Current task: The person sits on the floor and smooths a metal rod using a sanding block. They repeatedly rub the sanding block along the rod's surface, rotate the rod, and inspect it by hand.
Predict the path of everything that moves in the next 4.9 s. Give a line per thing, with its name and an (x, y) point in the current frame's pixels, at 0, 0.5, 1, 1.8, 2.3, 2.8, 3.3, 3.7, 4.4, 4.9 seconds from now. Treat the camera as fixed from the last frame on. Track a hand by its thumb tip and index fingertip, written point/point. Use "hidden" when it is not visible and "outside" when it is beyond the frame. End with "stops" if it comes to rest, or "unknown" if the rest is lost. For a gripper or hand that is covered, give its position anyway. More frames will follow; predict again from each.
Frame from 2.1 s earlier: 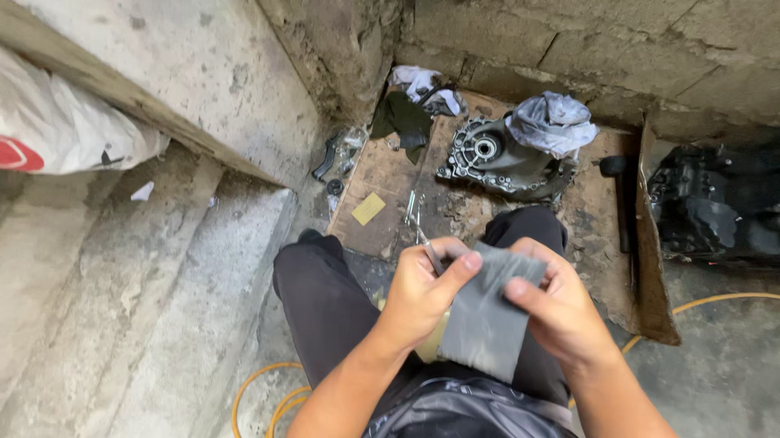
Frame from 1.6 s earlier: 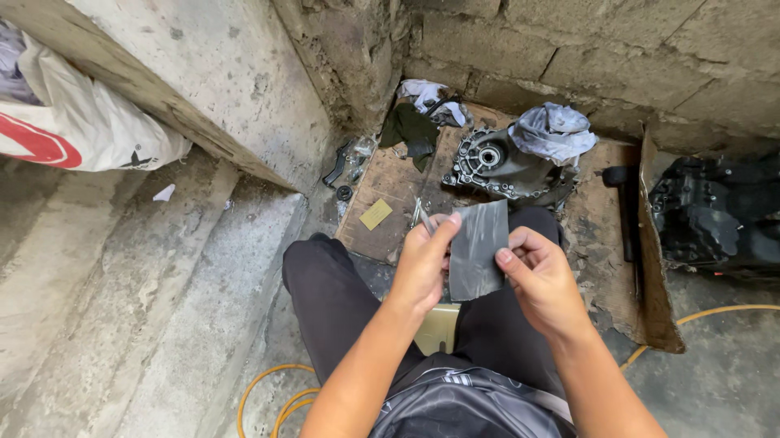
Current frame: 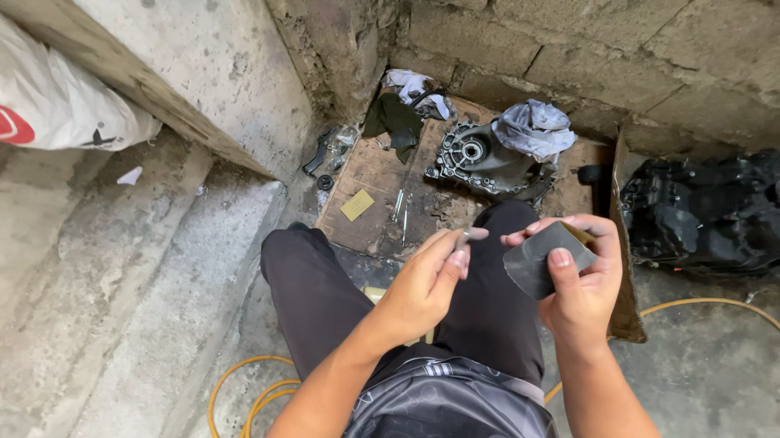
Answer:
gray sandpaper with yellow backing: (542, 258) (511, 295) (482, 286) (492, 283) (510, 272) (550, 261) (540, 275) (536, 279) (527, 264) (522, 287)
metal rod: (461, 243) (461, 256) (454, 266) (452, 255) (467, 254) (483, 250) (498, 273) stops
left hand: (464, 256)/(480, 232) (509, 338)/(485, 236) (478, 270)/(472, 275) (488, 259)/(492, 255) (497, 259)/(495, 250) (478, 273)/(487, 244) (501, 279)/(496, 265) (501, 282)/(495, 268) (492, 276)/(495, 263) (493, 276)/(495, 264)
right hand: (554, 253)/(567, 221) (573, 300)/(534, 219) (487, 263)/(487, 250) (517, 268)/(517, 241) (518, 267)/(517, 236) (530, 248)/(544, 247) (529, 258)/(546, 261) (535, 263)/(545, 265) (532, 252)/(539, 254) (518, 276)/(528, 275)

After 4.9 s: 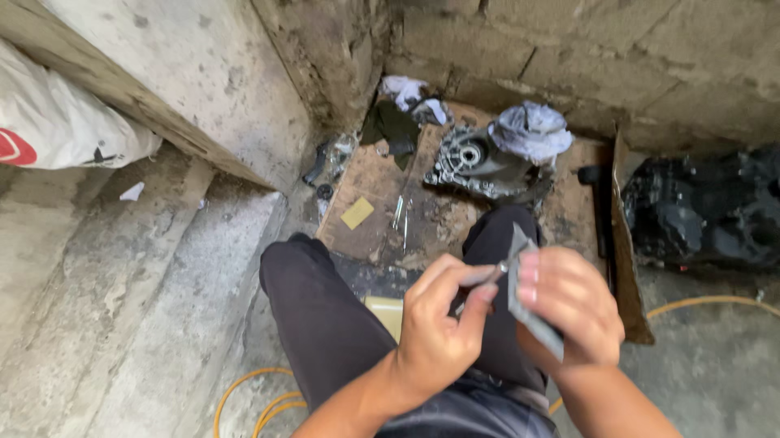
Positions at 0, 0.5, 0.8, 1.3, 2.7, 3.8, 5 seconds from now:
gray sandpaper with yellow backing: (518, 294) (517, 282) (514, 281) (510, 292) (501, 303) (497, 282) (492, 271)
metal rod: (491, 277) (490, 275) (487, 276) (484, 276) (474, 286) (474, 289) (467, 277)
left hand: (489, 283)/(490, 271) (485, 284)/(489, 267) (481, 282)/(488, 268) (479, 280)/(486, 266) (475, 290)/(472, 280) (478, 298)/(472, 287) (474, 283)/(471, 277)
right hand: (514, 283)/(523, 282) (516, 279)/(529, 279) (513, 275)/(522, 274) (497, 298)/(516, 287) (491, 313)/(506, 293) (507, 287)/(517, 278) (497, 280)/(506, 265)

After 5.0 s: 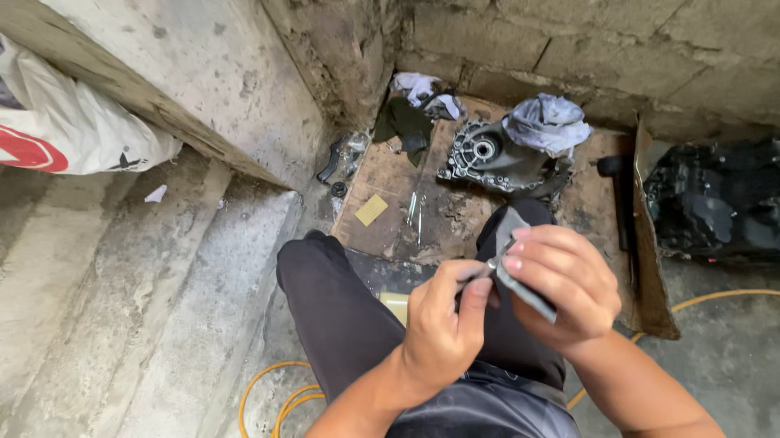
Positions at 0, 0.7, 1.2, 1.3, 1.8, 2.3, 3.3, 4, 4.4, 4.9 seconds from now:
gray sandpaper with yellow backing: (505, 268) (500, 292) (505, 297) (505, 287) (506, 278) (502, 291) (506, 281) (499, 293) (497, 290) (497, 278)
left hand: (486, 280)/(484, 274) (476, 272)/(485, 268) (488, 286)/(493, 265) (486, 283)/(490, 264) (481, 281)/(479, 259) (484, 283)/(482, 265) (482, 288)/(467, 278) (479, 290)/(474, 274) (475, 283)/(478, 274) (468, 280)/(481, 279)
right hand: (510, 277)/(518, 263) (508, 319)/(506, 293) (507, 309)/(514, 290) (508, 296)/(516, 280) (510, 282)/(522, 269) (500, 302)/(506, 285) (511, 296)/(512, 275) (504, 304)/(502, 287) (498, 301)/(500, 284) (512, 306)/(503, 283)

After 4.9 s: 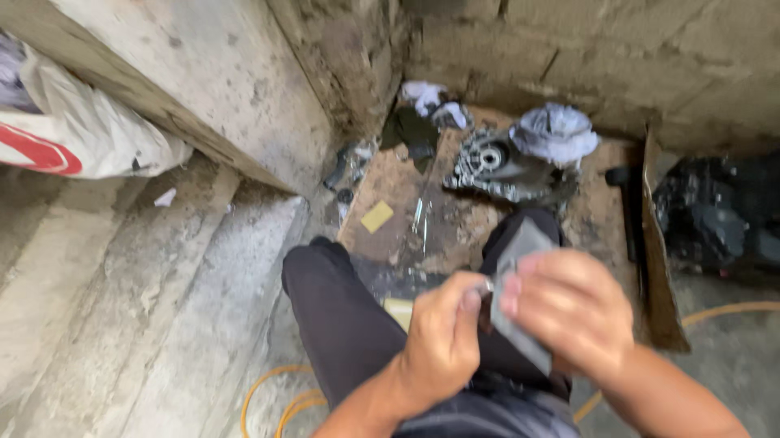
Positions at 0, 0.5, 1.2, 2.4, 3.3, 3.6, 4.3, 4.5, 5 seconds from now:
gray sandpaper with yellow backing: (502, 290) (512, 277) (509, 292) (501, 286) (498, 285) (502, 284) (511, 262) (508, 268) (504, 289)
metal rod: (481, 288) (492, 303) (483, 293) (473, 283) (464, 280) (475, 280) (479, 283) stops
left hand: (473, 291)/(486, 290) (485, 299)/(498, 310) (482, 294)/(492, 302) (482, 279)/(460, 284) (467, 275)/(459, 281) (473, 280)/(467, 276) (484, 286)/(478, 272) (484, 286)/(479, 272) (469, 290)/(483, 278)
right hand: (517, 318)/(508, 294) (514, 291)/(523, 281) (516, 301)/(513, 290) (503, 290)/(508, 281) (489, 288)/(502, 280) (502, 297)/(499, 287) (514, 286)/(519, 271) (509, 292)/(515, 272) (510, 307)/(502, 289)

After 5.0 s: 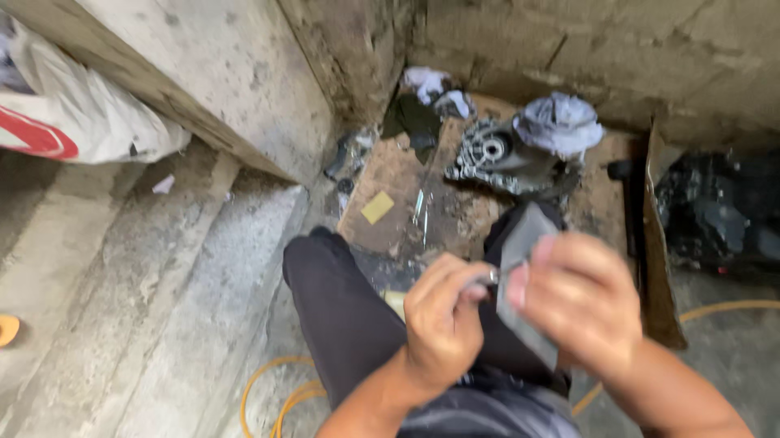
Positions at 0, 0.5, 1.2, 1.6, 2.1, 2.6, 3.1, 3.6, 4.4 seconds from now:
gray sandpaper with yellow backing: (509, 280) (537, 264) (514, 255) (513, 249) (518, 269) (509, 257) (518, 282) (506, 257) (501, 269)
metal rod: (484, 279) (489, 280) (482, 278) (480, 277) (485, 283) (476, 277) (477, 286) (471, 278) (466, 279)
left hand: (473, 281)/(488, 269) (484, 278)/(504, 282) (490, 285)/(480, 273) (483, 287)/(474, 277) (490, 291)/(484, 284) (481, 284)/(479, 277) (478, 287)/(483, 283) (473, 277)/(484, 280) (465, 273)/(475, 287)
right hand: (514, 298)/(507, 280) (534, 274)/(543, 268) (506, 279)/(514, 261) (525, 270)/(500, 253) (520, 301)/(516, 283) (509, 276)/(508, 260) (508, 311)/(497, 295) (505, 286)/(499, 267) (512, 283)/(496, 271)

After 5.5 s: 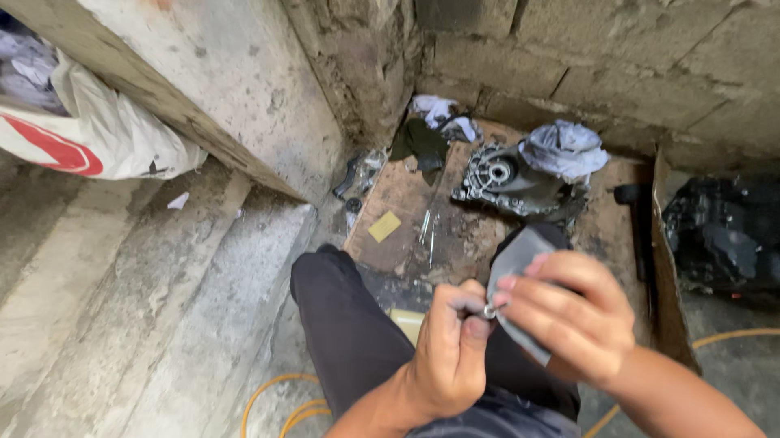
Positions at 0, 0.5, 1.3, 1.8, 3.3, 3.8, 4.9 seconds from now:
gray sandpaper with yellow backing: (506, 290) (517, 275) (506, 273) (528, 292) (516, 273) (517, 295) (512, 274)
metal rod: (480, 313) (479, 301) (470, 294) (475, 307) (475, 300) (477, 299) (471, 289)
left hand: (481, 316)/(480, 309) (482, 305)/(479, 300) (481, 301)/(463, 294) (488, 313)/(470, 302) (475, 299)/(488, 302) (478, 304)/(493, 279) (468, 296)/(477, 287)
right hand: (505, 306)/(506, 291) (511, 308)/(509, 288) (511, 305)/(497, 279) (519, 322)/(523, 299) (519, 307)/(505, 293) (512, 323)/(496, 308) (513, 293)/(497, 297)

